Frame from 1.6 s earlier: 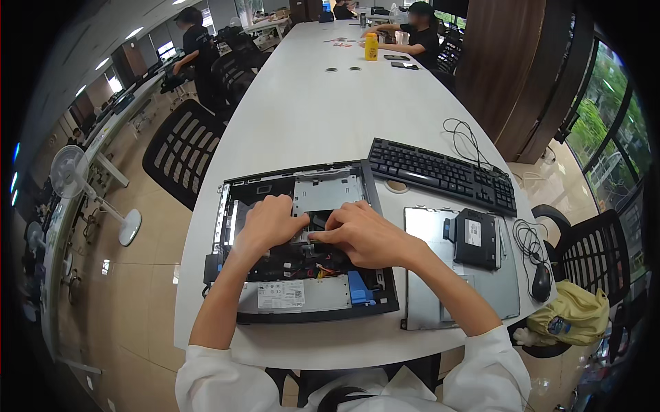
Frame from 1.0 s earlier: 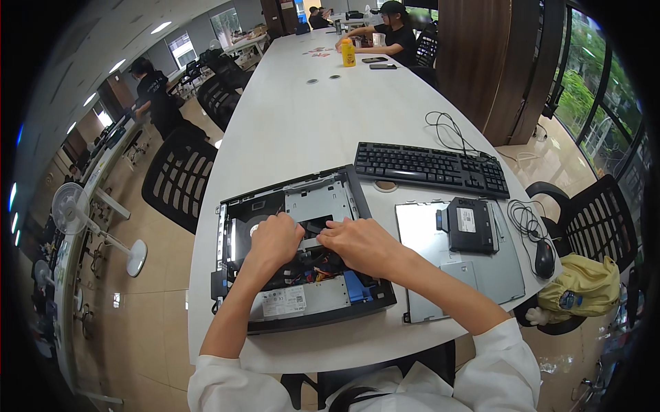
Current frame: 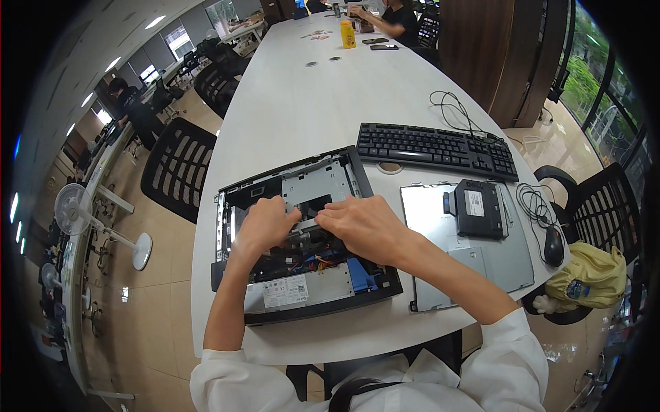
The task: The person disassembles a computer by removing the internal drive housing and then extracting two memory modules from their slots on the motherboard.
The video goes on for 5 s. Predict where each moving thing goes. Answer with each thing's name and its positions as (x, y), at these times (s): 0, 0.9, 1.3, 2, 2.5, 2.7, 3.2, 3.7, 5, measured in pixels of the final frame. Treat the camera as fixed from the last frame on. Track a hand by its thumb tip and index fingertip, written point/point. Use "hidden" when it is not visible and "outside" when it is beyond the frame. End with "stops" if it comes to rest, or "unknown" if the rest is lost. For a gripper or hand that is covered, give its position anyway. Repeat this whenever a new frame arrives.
metal drive cage: (318, 192) (303, 192) (316, 183) (326, 173) (326, 176) (320, 179) (314, 191) (303, 191) (309, 186)
black Lexar SSD: hidden (304, 207) (311, 202) (324, 193) (320, 190) (314, 192) (309, 205) (302, 207) (309, 217)
power cable with black connector: (324, 264) hidden hidden hidden (319, 242) (314, 243) (302, 263) (309, 267) (313, 257)
left hand: (296, 210)/(281, 223) (284, 211)/(269, 214) (284, 182)/(295, 186) (288, 193)/(271, 178) (326, 248)/(302, 247) (317, 239)/(312, 235) (300, 271)/(300, 256) (311, 280)/(315, 267) (311, 248)/(315, 241)
right hand: (345, 227)/(332, 223) (327, 244)/(322, 235) (351, 231)/(340, 220) (348, 167)/(356, 166) (346, 169)/(359, 172) (342, 171)/(355, 173) (336, 182)/(346, 188) (329, 173)/(327, 180) (343, 190)/(350, 166)

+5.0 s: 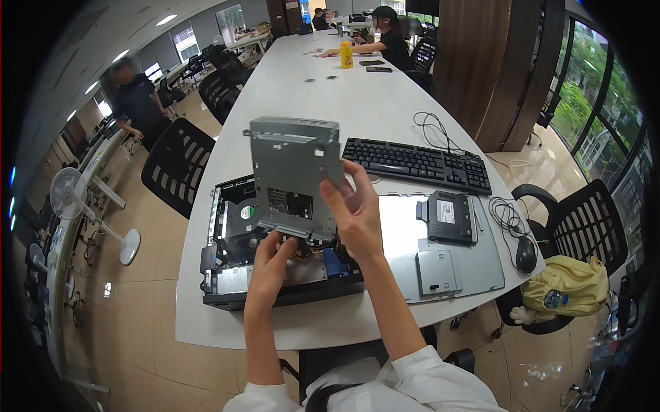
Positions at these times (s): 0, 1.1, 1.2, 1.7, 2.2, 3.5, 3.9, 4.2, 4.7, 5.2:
metal drive cage: (295, 179) (328, 169) (329, 166) (332, 164) (441, 152) (412, 227) (415, 229) (409, 228) stops
black Lexar SSD: (293, 204) (321, 185) (322, 183) (324, 184) (296, 175) (305, 169) (305, 165) (325, 170) (321, 172) (333, 171)
power cable with black connector: (294, 245) (312, 226) (314, 224) (315, 224) (288, 213) (294, 206) (293, 204) (306, 209) (304, 202) (311, 207)
left hand: (293, 238)/(297, 234) (305, 222)/(306, 225) (313, 223)/(317, 228) (318, 229)/(322, 222) (291, 225)/(297, 224) (299, 211)/(298, 221) (301, 212)/(298, 223) (309, 221)/(305, 227) (317, 209)/(321, 208) (315, 214)/(316, 223)
right hand: (322, 183)/(329, 166) (366, 169)/(362, 170) (368, 168)/(362, 167) (371, 170)/(362, 165) (471, 162)/(462, 159) (439, 201)/(435, 207) (443, 195)/(444, 204) (361, 178)/(357, 167) (324, 159)/(318, 167) (336, 159)/(329, 163)

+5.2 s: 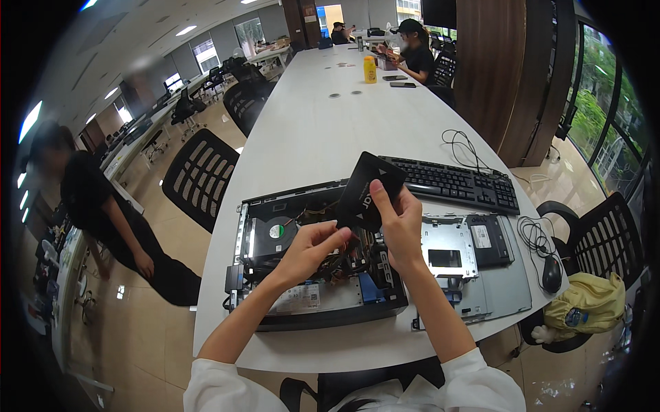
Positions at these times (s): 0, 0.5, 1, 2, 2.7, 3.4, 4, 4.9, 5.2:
black Lexar SSD: (370, 192) (408, 182) (507, 203) (503, 288) stops
black SATA data cable: hidden hidden hidden (239, 182) (323, 238) (311, 247) hidden hidden hidden
power cable with black connector: (348, 230) (352, 244) (337, 254) (334, 267) (334, 267) (334, 267) hidden hidden hidden
left hand: (351, 237)/(351, 245) (351, 236)/(356, 245) (342, 234)/(340, 216) (243, 183)/(242, 170) (345, 263)/(336, 214) (310, 268)/(296, 251) (342, 247)/(341, 248) (332, 266)/(343, 264) (335, 250)/(337, 248)
right hand: (376, 180)/(367, 183) (422, 175)/(409, 175) (511, 190)/(509, 186) (505, 280)/(513, 262) (513, 263)/(514, 251) (454, 251)/(450, 239) (364, 264)/(374, 263) (356, 271)/(371, 272) (355, 228)/(361, 237)

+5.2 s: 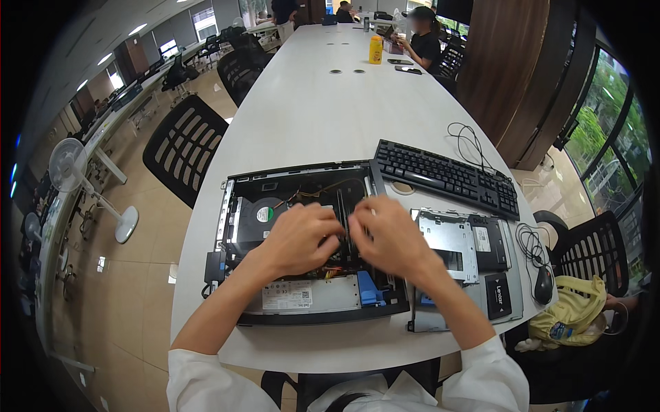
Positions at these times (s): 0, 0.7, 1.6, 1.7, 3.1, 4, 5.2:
RAM module: (340, 211) hidden hidden hidden (300, 155) (487, 246) (487, 249)
RAM module: (345, 213) hidden hidden hidden (333, 197) (494, 246) (500, 246)
left hand: (331, 241)/(332, 238) (326, 243)/(345, 225) (333, 241)/(325, 238) (334, 240)/(325, 238) (299, 173)/(297, 178) (332, 219)/(337, 213) (312, 202)/(314, 195)
right hand: (357, 219)/(361, 229) (345, 196)/(339, 187) (340, 203)/(341, 197) (340, 203)/(341, 196) (345, 192)/(339, 179) (495, 237)/(493, 239) (506, 249)/(508, 241)

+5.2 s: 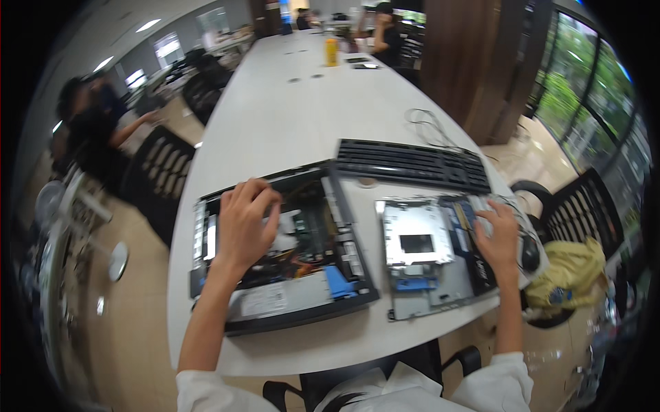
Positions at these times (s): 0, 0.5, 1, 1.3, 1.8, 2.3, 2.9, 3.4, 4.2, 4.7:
black SATA data cable: hidden (286, 231) (286, 231) (286, 231) (286, 228) (261, 225) (218, 195) (238, 204) (219, 230) (210, 245)
power cable with black connector: hidden (287, 263) (287, 263) (287, 263) (287, 263) (287, 263) (287, 263) (290, 275) (295, 295) (288, 294)
left hand: (275, 208)/(275, 202) (260, 220)/(256, 214) (250, 245)/(230, 209) (261, 243)/(242, 205) (274, 228)/(277, 208) (259, 203)/(269, 195) (170, 209)/(166, 190) (197, 210)/(191, 191) (304, 281)/(288, 224) (213, 237)/(209, 210)
right hand: (482, 223)/(483, 214) (373, 286)/(367, 274) (345, 308)/(335, 287) (344, 309)/(335, 288) (342, 308)/(335, 288) (342, 309)/(335, 288) (342, 310)/(334, 289) (282, 270)/(275, 230) (319, 289)/(309, 278) (316, 289)/(310, 281)

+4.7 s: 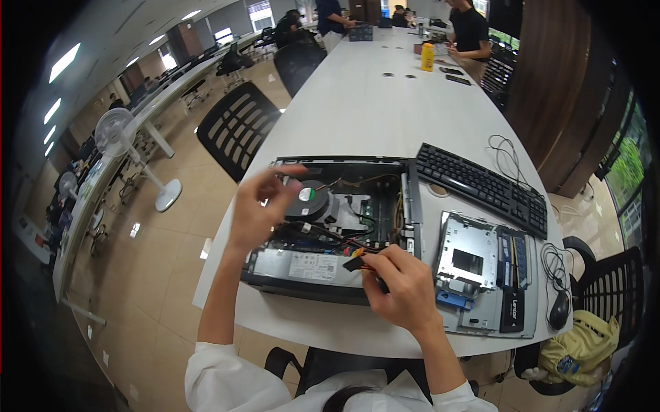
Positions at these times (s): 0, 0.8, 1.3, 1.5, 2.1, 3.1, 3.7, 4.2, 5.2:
black SATA data cable: (284, 201) (223, 219) (236, 225) (358, 207) (360, 217) (304, 279) (300, 319) (317, 293) (308, 293)
power cable with black connector: (355, 264) (378, 259) (380, 265) (383, 263) (383, 264) (380, 272) (395, 278) (396, 275) (392, 265)
left hand: (288, 195)/(291, 170) (195, 194)/(197, 186) (214, 200)/(228, 221) (299, 209)/(291, 213) (349, 242)/(340, 237) (294, 239)/(309, 267) (289, 310)/(301, 307) (314, 278)/(324, 263) (346, 255)/(344, 244)
right hand: (368, 272)/(368, 262) (389, 270)/(384, 261) (388, 282)/(382, 268) (391, 280)/(385, 266) (386, 278)/(381, 268) (385, 296)/(379, 276) (392, 298)/(386, 282) (394, 295)/(387, 281) (390, 294)/(384, 277)

